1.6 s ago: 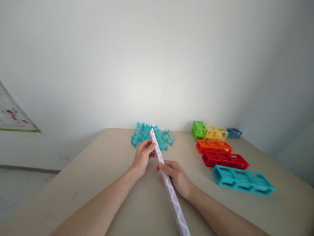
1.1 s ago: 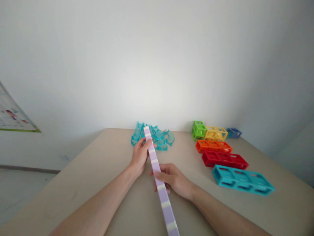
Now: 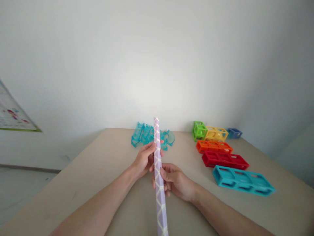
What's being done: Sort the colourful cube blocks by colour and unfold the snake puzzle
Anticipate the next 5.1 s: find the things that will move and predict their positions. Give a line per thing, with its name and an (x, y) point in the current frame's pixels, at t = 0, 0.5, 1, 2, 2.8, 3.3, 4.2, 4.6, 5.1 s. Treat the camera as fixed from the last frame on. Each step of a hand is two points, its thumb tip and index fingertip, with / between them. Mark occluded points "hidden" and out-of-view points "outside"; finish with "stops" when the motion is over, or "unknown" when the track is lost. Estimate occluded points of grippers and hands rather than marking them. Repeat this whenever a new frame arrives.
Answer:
purple and white snake puzzle: (159, 177) (158, 176) (157, 176) (156, 177) (168, 173) (182, 180) (187, 181) stops
left hand: (156, 143)/(163, 141) (157, 143)/(163, 140) (158, 144)/(164, 141) (158, 144)/(164, 141) (164, 152)/(168, 148) (168, 160)/(173, 159) stops
right hand: (159, 169)/(149, 170) (159, 170)/(148, 173) (159, 171)/(147, 174) (158, 170)/(149, 174) (162, 160)/(159, 158) (179, 162)/(177, 155) (183, 161)/(180, 160) (183, 161)/(180, 160) (193, 147)/(199, 143)

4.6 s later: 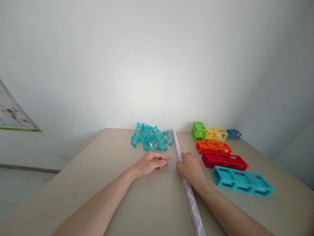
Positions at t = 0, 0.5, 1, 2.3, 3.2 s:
orange cube blocks: (213, 148) (213, 148) (213, 147) (162, 151) (162, 153)
red cube blocks: (225, 162) (225, 162) (225, 162) (225, 162) (198, 146)
left hand: (168, 162)/(172, 160) (168, 162)/(171, 161) (168, 162)/(171, 160) (162, 149)/(163, 148) (164, 151)/(163, 148)
right hand: (182, 162)/(179, 160) (193, 148)/(199, 143) (204, 152)/(202, 150) (172, 160)/(171, 154) (194, 153)/(192, 147)

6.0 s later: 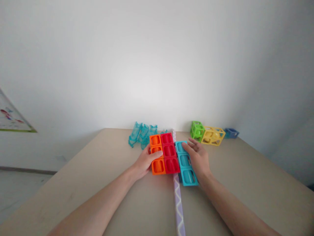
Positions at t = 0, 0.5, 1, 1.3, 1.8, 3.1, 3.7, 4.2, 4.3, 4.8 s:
orange cube blocks: (157, 155) (158, 159) (155, 154) (148, 148) (147, 147) (137, 173) (135, 182) stops
red cube blocks: (170, 153) (172, 161) (168, 155) (162, 149) (162, 148) (151, 176) (149, 183) stops
light blue cube blocks: (186, 163) (187, 162) (183, 156) (177, 149) (177, 148) (165, 178) (164, 184) stops
green cube blocks: (197, 130) (197, 130) (197, 130) (197, 130) (197, 130) (197, 130) (193, 138) (151, 148) (145, 157) (148, 153)
yellow cube blocks: (213, 136) (213, 136) (213, 136) (213, 136) (213, 136) (213, 136) (217, 142) (168, 141) (160, 147) (164, 148)
left hand: (163, 152)/(161, 143) (165, 156)/(167, 148) (160, 150)/(161, 143) (153, 145)/(152, 138) (152, 146)/(151, 138) (148, 149)/(139, 159) (147, 149)/(139, 160) (148, 150)/(148, 129) (144, 154)/(151, 133) (142, 149)/(147, 142)
right hand: (184, 142)/(188, 138) (186, 142)/(187, 143) (180, 144)/(179, 137) (173, 154)/(173, 139) (172, 155)/(175, 137) (195, 132)/(205, 127) (192, 136)/(196, 135) (165, 164)/(173, 160) (158, 177)/(164, 166) (172, 149)/(171, 137)

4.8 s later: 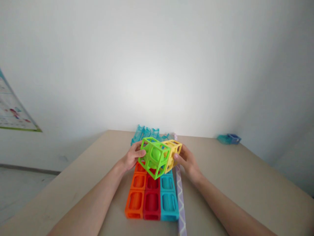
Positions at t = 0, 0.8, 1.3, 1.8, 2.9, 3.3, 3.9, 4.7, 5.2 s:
purple and white snake puzzle: (180, 184) (180, 184) (180, 184) (180, 184) (180, 184) (190, 184) (192, 181) stops
orange cube blocks: (138, 186) (138, 186) (138, 186) (138, 186) (138, 186) (138, 179) (137, 181) (144, 185) (146, 186)
red cube blocks: (153, 187) (153, 187) (153, 187) (153, 187) (153, 187) (152, 180) (150, 179) (151, 171) (152, 172)
light blue cube blocks: (168, 187) (168, 187) (168, 187) (168, 187) (168, 187) (166, 180) (164, 176) (155, 160) (154, 160)
green cube blocks: (155, 157) (151, 147) (150, 147) hidden (122, 171) (121, 171) (116, 176) (118, 206) (122, 212)
yellow cube blocks: (172, 153) (176, 154) (174, 152) hidden (107, 208) (107, 209) (110, 213) (149, 221) (160, 222)
left hand: (146, 153)/(150, 146) (146, 142)/(145, 140) (147, 143)/(146, 139) unknown
right hand: (175, 153)/(174, 141) (181, 146)/(178, 143) (182, 144)/(176, 143) (159, 182)/(153, 167) (163, 168)/(155, 160) (179, 162)/(170, 153) (164, 183)/(157, 166) (156, 182)/(152, 168) (162, 186)/(150, 175)

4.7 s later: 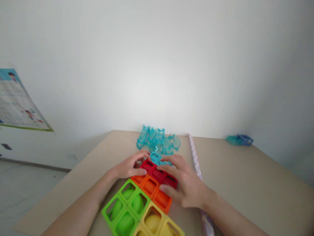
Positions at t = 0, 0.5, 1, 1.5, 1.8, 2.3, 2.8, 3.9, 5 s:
orange cube blocks: (151, 187) (153, 187) (156, 186) (149, 187) (150, 180) (150, 180) (145, 188) (131, 199) (138, 202)
red cube blocks: (158, 172) (159, 173) (162, 172) (158, 175) (165, 176) (165, 176) (158, 179) (142, 179) (139, 182)
light blue cube blocks: (162, 161) (161, 161) (164, 160) (169, 166) (169, 165) (169, 165) (161, 167) (142, 167) (141, 168)
green cube blocks: (126, 208) (130, 214) (136, 213) (134, 219) (132, 214) (132, 214) (129, 231) (127, 227) (126, 234)
yellow cube blocks: (158, 224) (169, 226) (169, 230) outside outside outside outside (156, 227) (154, 228)
green and yellow cube pair: hidden hidden hidden hidden hidden outside (106, 184) (134, 153) (133, 154)
left hand: (147, 173)/(150, 163) (148, 175)/(151, 163) (128, 190)/(126, 188) outside/(136, 228) outside/(139, 227) outside/(138, 235) (99, 180)/(104, 174) (133, 155)/(136, 149) (135, 168)/(139, 155)
right hand: (163, 184)/(158, 169) (169, 188)/(157, 177) (172, 189)/(159, 176) (159, 206)/(141, 191) (147, 227)/(125, 213) (150, 219)/(127, 208) outside outside/(123, 232) outside/(137, 181)

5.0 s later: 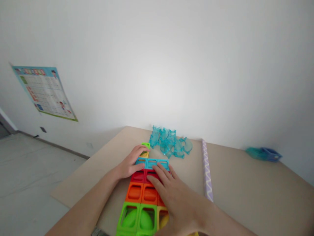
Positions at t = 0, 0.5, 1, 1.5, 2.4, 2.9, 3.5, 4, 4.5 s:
orange cube blocks: (149, 194) (149, 194) (148, 197) (148, 197) (147, 191) (146, 194) (153, 176) stops
red cube blocks: (150, 177) (150, 177) (150, 178) (150, 178) (152, 172) (151, 174) (154, 162) (157, 162) (157, 162)
light blue cube blocks: (152, 164) (152, 164) (153, 166) (153, 165) (157, 160) (155, 162) (157, 153) stops
green cube blocks: (138, 220) (138, 220) (136, 219) (137, 221) (135, 221) (137, 221) (151, 192) stops
yellow cube blocks: (164, 220) (164, 220) (160, 222) (162, 223) (174, 214) (162, 213) (181, 212) (179, 202) (178, 202)
left hand: (147, 164)/(151, 152) (144, 170)/(150, 153) (145, 171)/(151, 154) (144, 172)/(150, 154) (143, 173)/(150, 155) (144, 172)/(150, 154) (146, 177)/(153, 157) (147, 178)/(154, 160) (146, 177)/(153, 160)
right hand: outside/(148, 176) outside/(147, 178) outside/(149, 177) outside/(149, 177) (160, 228)/(154, 169) outside/(151, 171) (151, 211)/(151, 164) (179, 206)/(174, 189) (201, 223)/(196, 228)

